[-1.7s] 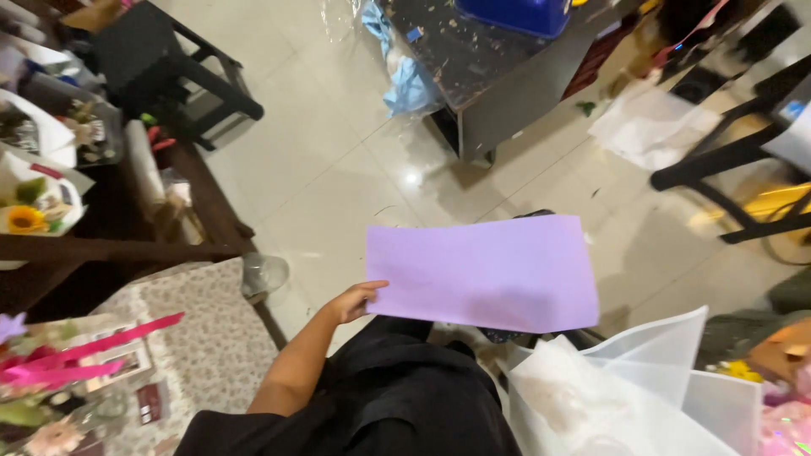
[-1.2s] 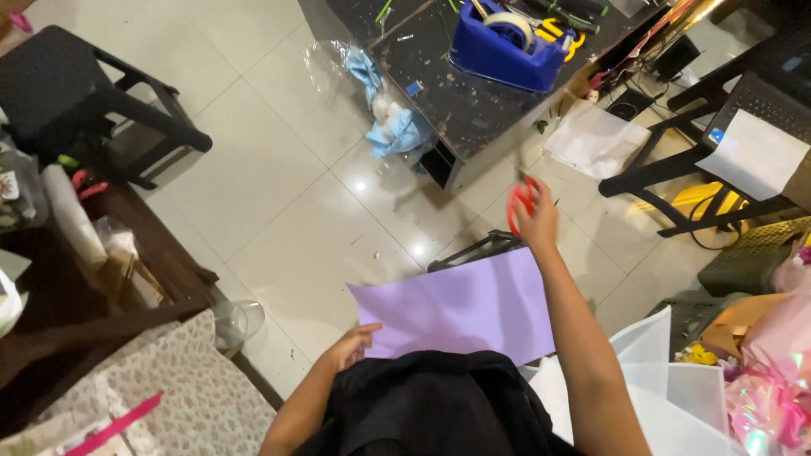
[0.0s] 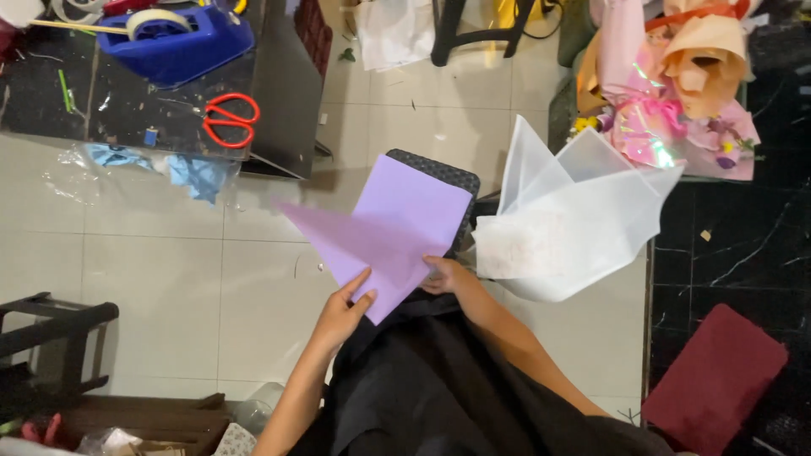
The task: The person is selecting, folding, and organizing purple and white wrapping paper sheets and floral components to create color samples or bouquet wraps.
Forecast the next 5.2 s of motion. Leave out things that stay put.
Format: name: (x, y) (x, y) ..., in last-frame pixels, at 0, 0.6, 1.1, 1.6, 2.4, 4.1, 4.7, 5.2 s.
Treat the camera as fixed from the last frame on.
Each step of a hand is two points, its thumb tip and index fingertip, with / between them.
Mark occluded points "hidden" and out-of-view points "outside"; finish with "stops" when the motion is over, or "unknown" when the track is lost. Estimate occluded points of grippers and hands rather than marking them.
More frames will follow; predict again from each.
purple wrapping paper sheet: (387, 238) (392, 195) (410, 204) (413, 199) (403, 203) stops
cream-white wrapping paper sheet: (596, 228) (596, 228) (596, 228) (600, 234) (619, 229) (721, 318) (625, 234) (448, 128)
white printed tissue paper: (520, 244) (520, 244) (520, 244) (511, 255) (540, 249) (566, 219) (559, 191) (547, 178)
small translucent wrapping sheet: (585, 158) (585, 158) hidden hidden (579, 183) (600, 246) (546, 171) (500, 166)
frosted white-bordered wrapping sheet: (532, 171) (532, 171) (532, 171) (523, 186) (532, 182) (568, 211) stops
left hand: (370, 298)/(367, 270) (375, 313)/(364, 289) (405, 288)/(393, 275) (429, 270)/(424, 255) (508, 232)/(499, 224) (526, 221)/(511, 204) (523, 243)/(528, 245) (374, 171)/(363, 141)
right hand: (421, 255)/(431, 264) (452, 195)/(467, 186) (524, 263)/(531, 260) (587, 280)/(597, 294) (599, 274)/(597, 275) (809, 361)/(804, 361) (667, 274)/(669, 277) (491, 218)/(502, 210)

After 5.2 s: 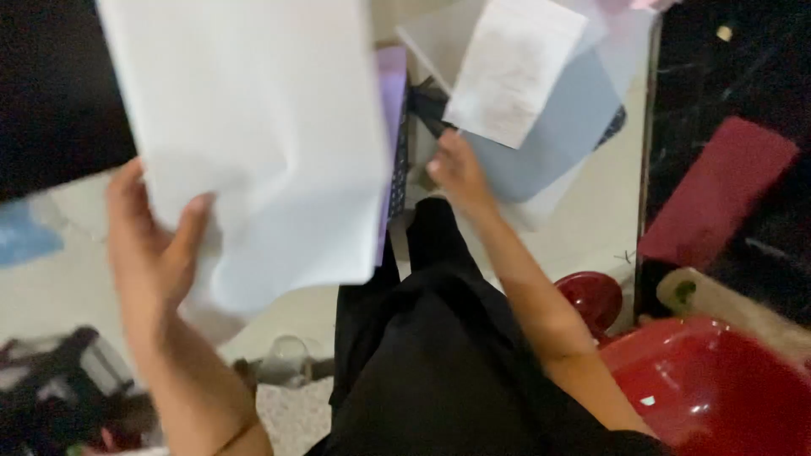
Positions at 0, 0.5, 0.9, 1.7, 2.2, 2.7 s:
purple wrapping paper sheet: (392, 114) (392, 114) (392, 114) (392, 114) (443, 211) (437, 229)
cream-white wrapping paper sheet: (253, 139) (309, 71) (330, 123) (336, 124) (341, 119) (345, 119)
white printed tissue paper: (513, 70) outside stops
small translucent wrapping sheet: (441, 44) outside stops
left hand: (204, 195)/(151, 151) (351, 179)/(355, 143) (389, 191)/(383, 155) (398, 169)/(384, 140) (402, 164)/(371, 138) (393, 184)/(382, 136)
right hand: (437, 166)/(453, 140) (426, 222)/(424, 211) (457, 237)/(453, 228) (499, 266)/(496, 261) (506, 274)/(503, 270) (497, 268)/(494, 263)

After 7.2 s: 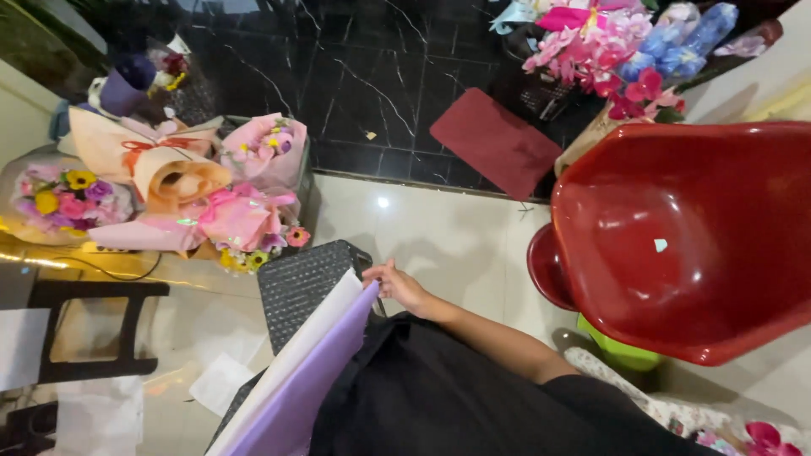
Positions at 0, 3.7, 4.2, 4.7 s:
purple wrapping paper sheet: (304, 386) (336, 364) (314, 407) (311, 397)
cream-white wrapping paper sheet: (289, 361) (329, 342) (344, 353) (346, 351)
right hand: (389, 260)/(363, 275) (384, 270)/(383, 270) (404, 306)/(406, 296) (394, 307)/(407, 302)

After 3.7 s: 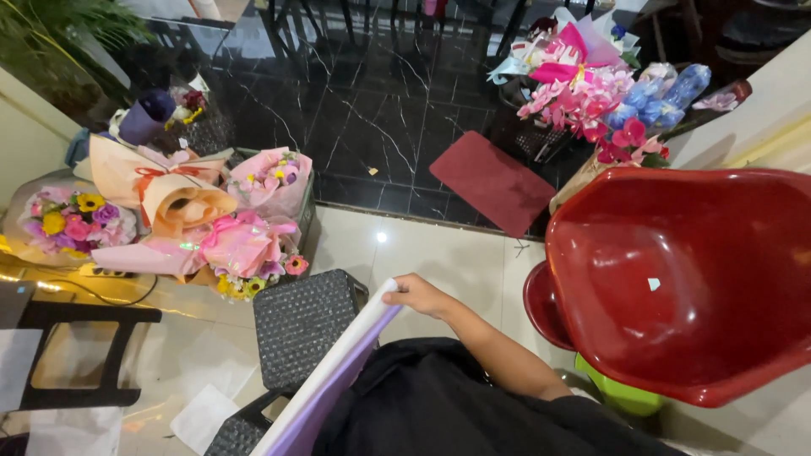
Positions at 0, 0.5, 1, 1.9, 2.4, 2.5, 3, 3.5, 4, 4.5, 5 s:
purple wrapping paper sheet: (329, 393) (305, 436) (301, 428) outside (244, 426) (233, 414) (231, 314) (165, 306) (254, 364) (289, 352) (301, 363)
cream-white wrapping paper sheet: (323, 370) (338, 380) (340, 380) (425, 293) (409, 315) (410, 312) (416, 305) (431, 301) (419, 299) (407, 315) (400, 315)
right hand: (382, 298)/(380, 298) (400, 333)/(402, 324) (391, 333)/(403, 330) (434, 293)/(458, 292) (437, 296)/(464, 290) (437, 296)/(462, 290) (456, 304)/(473, 299) (459, 310)/(479, 307) (443, 314)/(464, 310) (439, 329)/(457, 328) (436, 333)/(451, 330)

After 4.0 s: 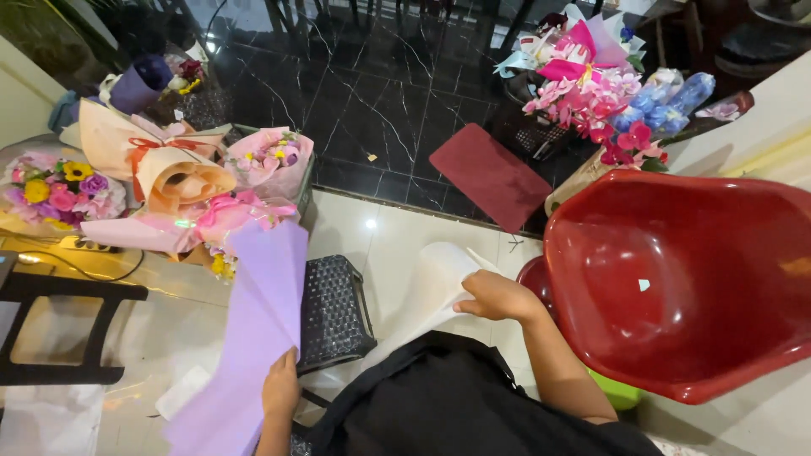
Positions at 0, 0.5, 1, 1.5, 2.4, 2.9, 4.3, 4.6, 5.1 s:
purple wrapping paper sheet: (253, 348) (290, 337) (301, 349) (296, 354) (288, 353) (286, 350) (312, 340) stops
cream-white wrapping paper sheet: (431, 291) (419, 306) (412, 307) (414, 307) (415, 304) (414, 305) (436, 305) stops
left hand: (286, 380)/(293, 346) (294, 388)/(317, 342) (305, 385)/(307, 358) (291, 394)/(301, 373) (278, 387)/(285, 365) (277, 384)/(282, 363) (301, 378)/(317, 357) (300, 382)/(316, 359) (296, 384)/(312, 359)
right hand: (455, 307)/(476, 304) (451, 322)/(468, 322) (448, 325)/(463, 324) (446, 326)/(460, 322) (443, 325)/(461, 323) (442, 324)/(465, 322) (458, 330)/(478, 329) stops

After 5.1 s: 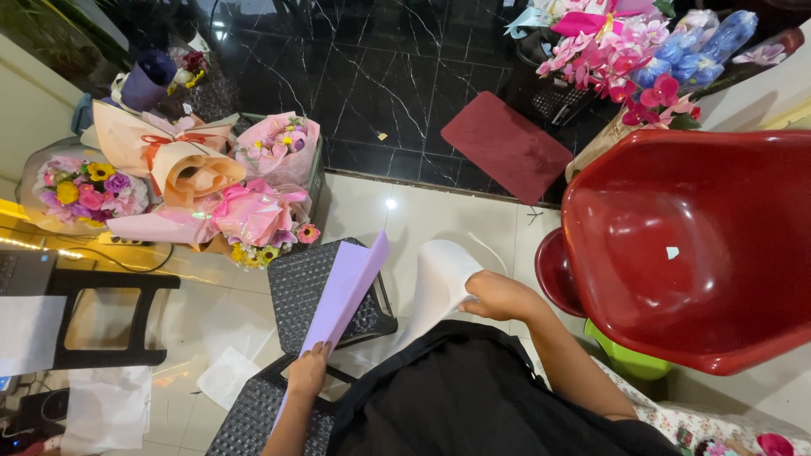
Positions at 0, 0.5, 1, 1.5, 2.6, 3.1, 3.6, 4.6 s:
purple wrapping paper sheet: (329, 323) (328, 323) (317, 335) (316, 337) (314, 331) (319, 316) (280, 236) (300, 313)
cream-white wrapping paper sheet: (437, 285) (435, 283) (432, 285) (433, 287) (427, 289) (430, 279) (430, 275) (419, 282)
left hand: (314, 364)/(329, 340) (316, 360)/(329, 339) (316, 370)/(330, 344) (319, 372)/(329, 344) (318, 371)/(331, 338) (303, 353)/(310, 320) (253, 295)/(261, 272) (345, 332)/(350, 310)
right hand: (461, 309)/(481, 306) (459, 306)/(480, 304) (456, 308)/(478, 306) (457, 311)/(478, 309) (459, 307)/(467, 305) (456, 300)/(458, 297) (453, 293)/(475, 288) (460, 303)/(485, 298)

